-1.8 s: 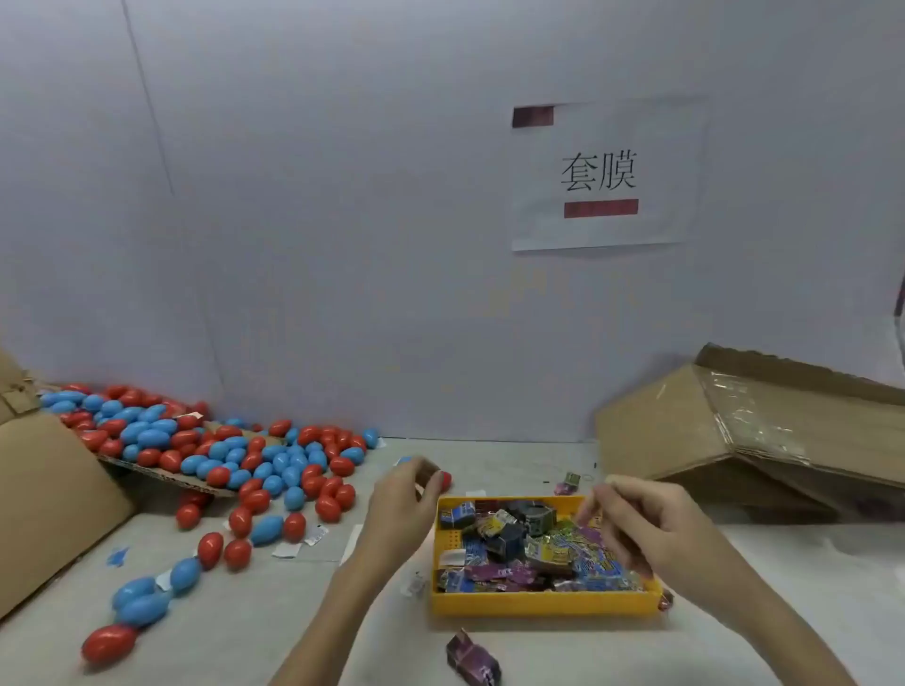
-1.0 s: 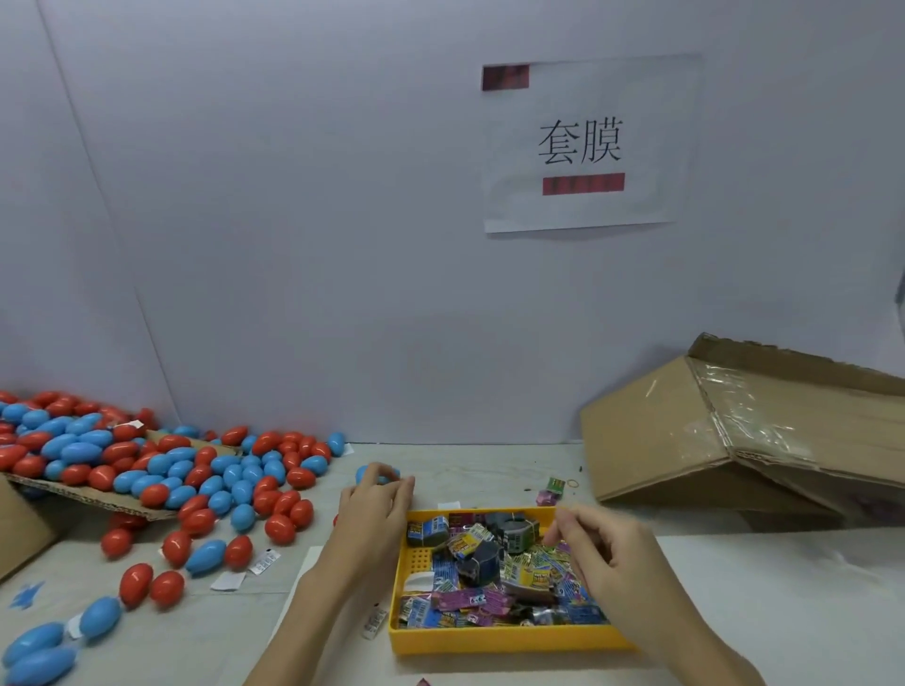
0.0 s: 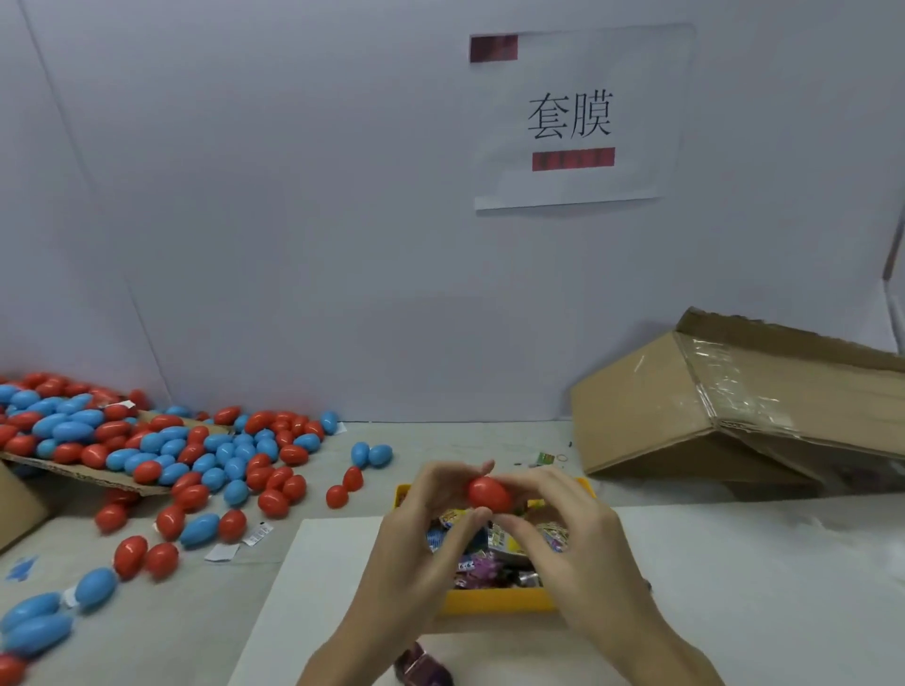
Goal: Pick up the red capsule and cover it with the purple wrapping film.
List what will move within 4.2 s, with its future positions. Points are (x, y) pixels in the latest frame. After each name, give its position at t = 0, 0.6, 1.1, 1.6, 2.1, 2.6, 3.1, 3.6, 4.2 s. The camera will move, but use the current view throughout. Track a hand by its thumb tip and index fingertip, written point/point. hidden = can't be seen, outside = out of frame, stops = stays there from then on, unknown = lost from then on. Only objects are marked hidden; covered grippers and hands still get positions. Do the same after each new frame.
red egg-shaped capsule: (489, 495) (486, 485) (501, 492) (503, 643) (525, 624) (502, 596) (496, 507) (477, 503) (435, 501)
left hand: (486, 511)/(479, 478) (489, 500)/(483, 455) (499, 511)/(486, 465) (476, 520)/(489, 515) (449, 504)/(461, 516) (477, 516)/(485, 528) (491, 520)/(492, 486) (482, 508)/(484, 483) (420, 474)/(448, 482)
right hand: (492, 517)/(490, 480) (492, 515)/(494, 447) (525, 479)/(487, 511) (484, 524)/(479, 511) (513, 643)/(501, 612) (496, 612)/(483, 583) (511, 518)/(504, 494) (501, 512)/(483, 526) (550, 521)/(546, 497)

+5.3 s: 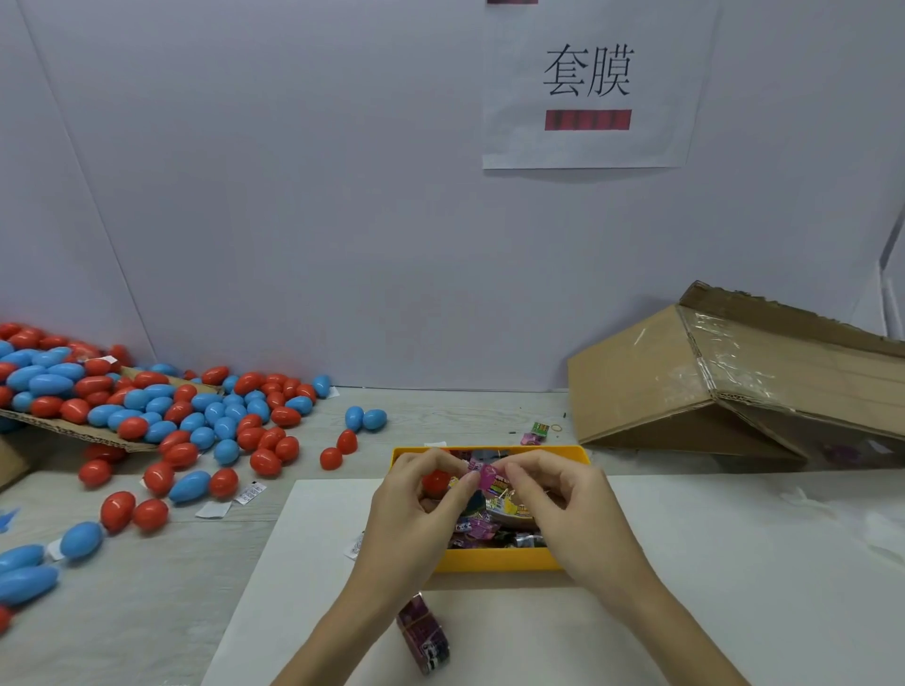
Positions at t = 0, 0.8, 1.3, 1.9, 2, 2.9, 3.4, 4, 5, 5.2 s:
red egg-shaped capsule: (437, 484) (441, 484) (448, 486) (485, 480) (494, 488) (476, 471) (477, 468) (476, 468) (482, 464) (484, 469)
purple wrapping film: (486, 477) (493, 480) (483, 483) (517, 477) (519, 478) (494, 463) (496, 461) (495, 461) (493, 466) (493, 475)
left hand: (479, 469)/(475, 477) (480, 475)/(484, 477) (490, 491)/(484, 489) (489, 481)/(491, 469) (494, 484)/(502, 469) (483, 471)/(488, 446) (480, 469)/(485, 437) (482, 471)/(485, 447) (480, 478)/(479, 430) (477, 472)/(490, 424)
right hand: (508, 465)/(492, 470) (495, 480)/(491, 474) (490, 479)/(484, 479) (522, 454)/(519, 475) (522, 455)/(518, 471) (502, 476)/(496, 457) (504, 469)/(498, 449) (503, 470)/(500, 446) (510, 458)/(488, 452) (500, 459)/(472, 470)

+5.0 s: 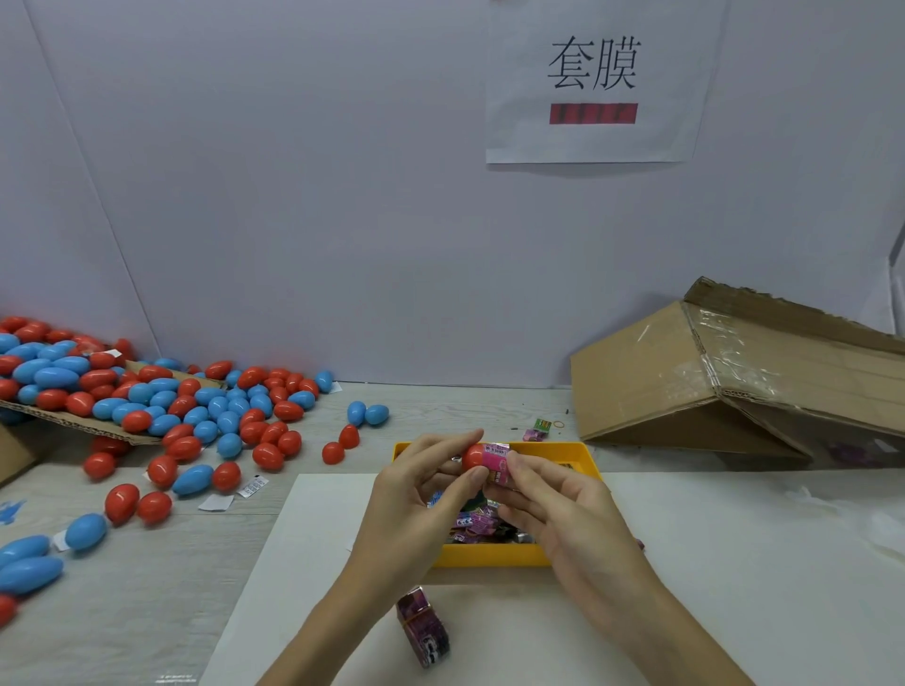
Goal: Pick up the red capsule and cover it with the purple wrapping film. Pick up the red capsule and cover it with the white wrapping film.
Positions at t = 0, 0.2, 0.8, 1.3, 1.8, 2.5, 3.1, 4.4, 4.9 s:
red egg-shaped capsule: (484, 460) (486, 465) (491, 473) (487, 474) (491, 478) (499, 470) outside hidden hidden
purple wrapping film: (495, 461) (494, 470) (496, 484) (495, 484) (495, 484) (502, 476) outside hidden hidden
red egg-shaped capsule: (267, 457) (267, 457) (267, 457) (267, 457) (267, 457) (267, 457) (267, 457) hidden (299, 440)
left hand: (481, 473)/(481, 425) (479, 467)/(492, 419) (474, 465)/(491, 435) (484, 467)/(495, 433) (475, 467)/(493, 444) (478, 463)/(496, 428) (446, 450)/(461, 439) (288, 471)/(289, 444) (317, 440)/(319, 419)
right hand: (512, 453)/(490, 447) (501, 454)/(474, 465) (495, 470)/(464, 484) (493, 474)/(460, 484) (494, 470)/(459, 487) (502, 456)/(482, 480) (603, 389)/(574, 388) (514, 460)/(488, 467) (512, 459)/(488, 467)

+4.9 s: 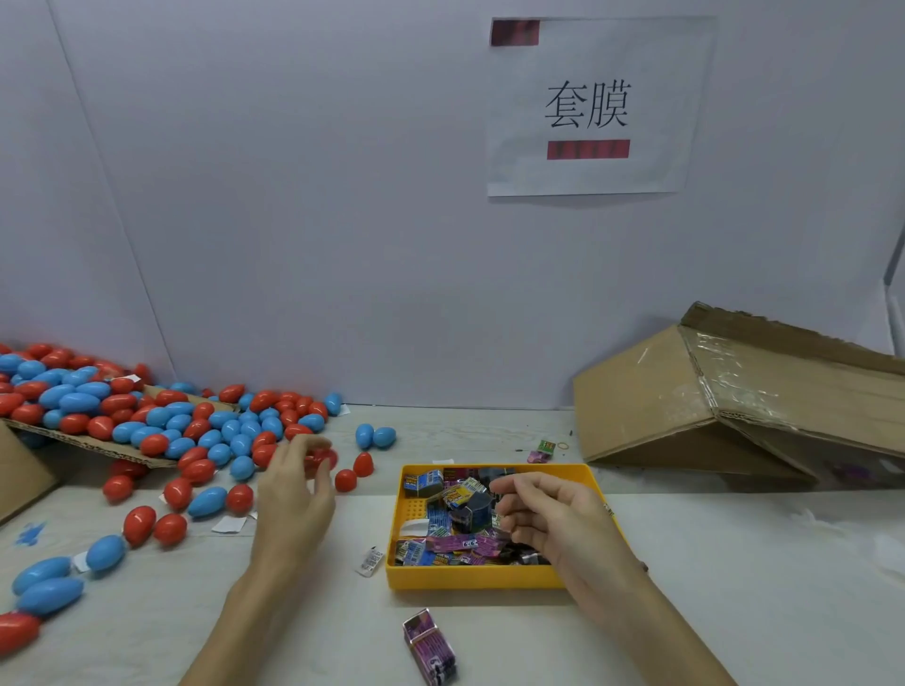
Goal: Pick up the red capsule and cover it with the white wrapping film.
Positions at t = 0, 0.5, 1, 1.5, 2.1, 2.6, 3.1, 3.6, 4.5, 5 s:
red egg-shaped capsule: (311, 464) (470, 480) (476, 468) (470, 473) (448, 479) (448, 495) (440, 506) (437, 505) (441, 506) (456, 497)
yellow and white wrapping film: hidden hidden hidden hidden (502, 522) (514, 509) (479, 497) (496, 476) (474, 489) (499, 492)
left hand: (327, 463)/(328, 442) (456, 467)/(466, 456) (472, 479)/(470, 444) (467, 469)/(473, 445) (441, 462)/(468, 455) (439, 481)/(466, 476) (489, 493)/(481, 484) (481, 485)/(481, 480) (473, 503)/(473, 497) (476, 500)/(469, 477)
right hand: (515, 481)/(492, 489) (480, 496)/(478, 458) (482, 486)/(482, 452) (475, 494)/(482, 449) (498, 518)/(500, 495) (515, 499)/(517, 508) (493, 498)/(484, 485) (497, 476)/(491, 472) (483, 497)/(480, 462) (502, 484)/(505, 493)

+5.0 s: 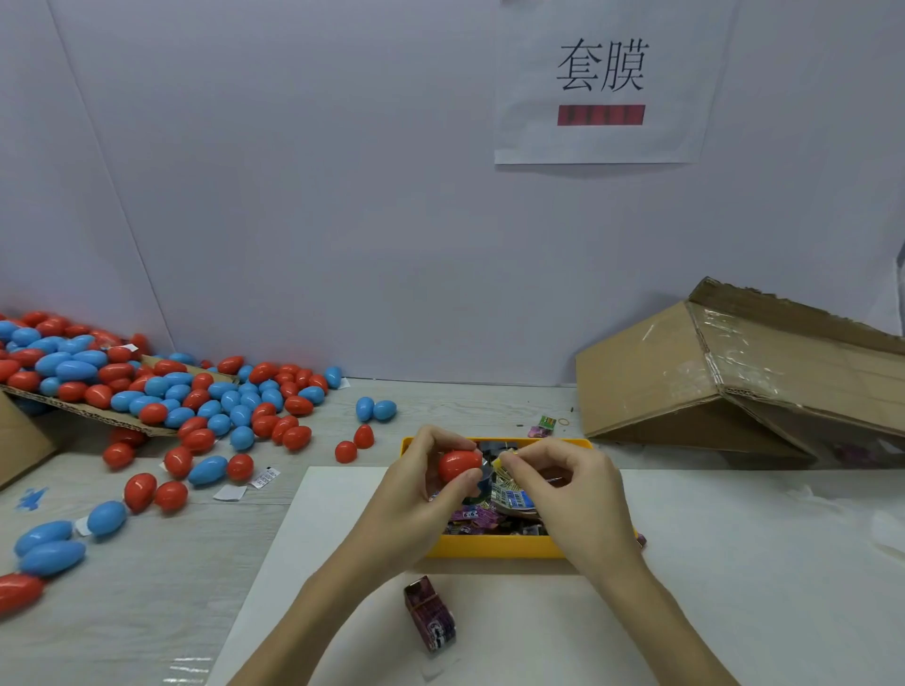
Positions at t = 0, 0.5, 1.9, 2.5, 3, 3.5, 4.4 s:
red egg-shaped capsule: (460, 465) (473, 458) (467, 448) (471, 440) (470, 438) (472, 440) (481, 450)
yellow and white wrapping film: (501, 464) (501, 444) (493, 452) (492, 431) (493, 439) (495, 438) (501, 457)
left hand: (478, 471)/(471, 448) (488, 465)/(472, 438) (481, 453)/(469, 426) (472, 448)/(473, 407) (472, 443)/(477, 411) (469, 444)/(477, 405) (481, 469)/(482, 399)
right hand: (504, 456)/(506, 465) (508, 445)/(501, 440) (503, 445)/(482, 455) (495, 446)/(488, 430) (490, 452)/(489, 428) (488, 447)/(495, 419) (489, 449)/(465, 458)

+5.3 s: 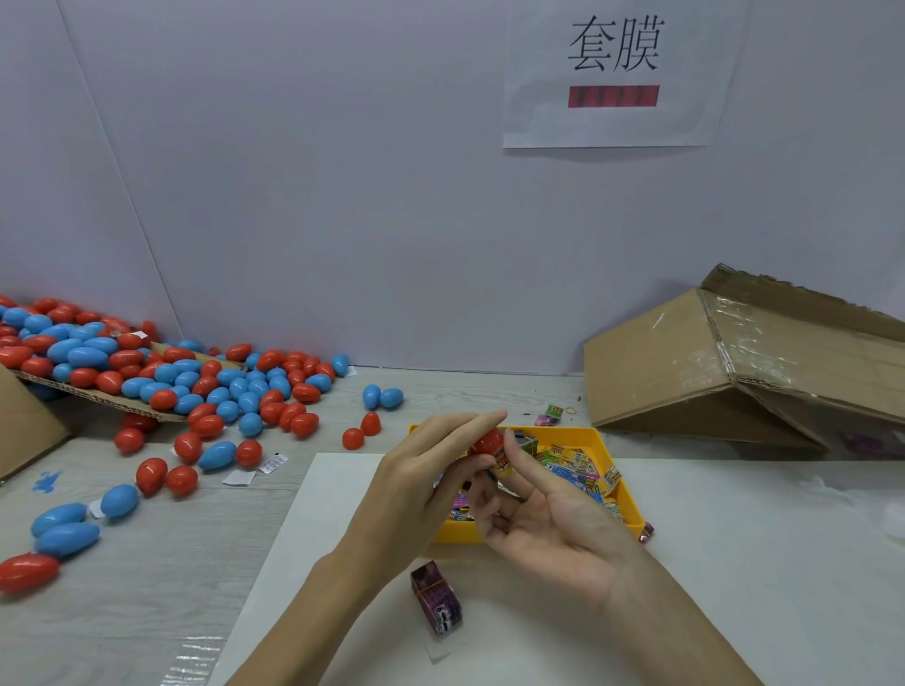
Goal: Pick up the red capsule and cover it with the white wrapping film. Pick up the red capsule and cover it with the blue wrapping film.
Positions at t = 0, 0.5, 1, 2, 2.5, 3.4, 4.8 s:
red egg-shaped capsule: (489, 443) (485, 437) (494, 445) (493, 443) (487, 444) outside hidden
yellow and white wrapping film: (509, 451) (498, 460) (501, 462) (495, 454) (495, 439) (716, 306) hidden
left hand: (478, 449)/(496, 404) (493, 449)/(493, 406) (488, 449)/(497, 415) (482, 444)/(493, 412) (479, 440)/(488, 415) (482, 449)/(496, 440) (308, 437)/(302, 409)
right hand: (496, 438)/(461, 457) (495, 435)/(459, 451) (500, 431)/(467, 445) (505, 430)/(488, 420) (500, 438)/(494, 420) (728, 309)/(704, 325) (551, 441)/(529, 439)

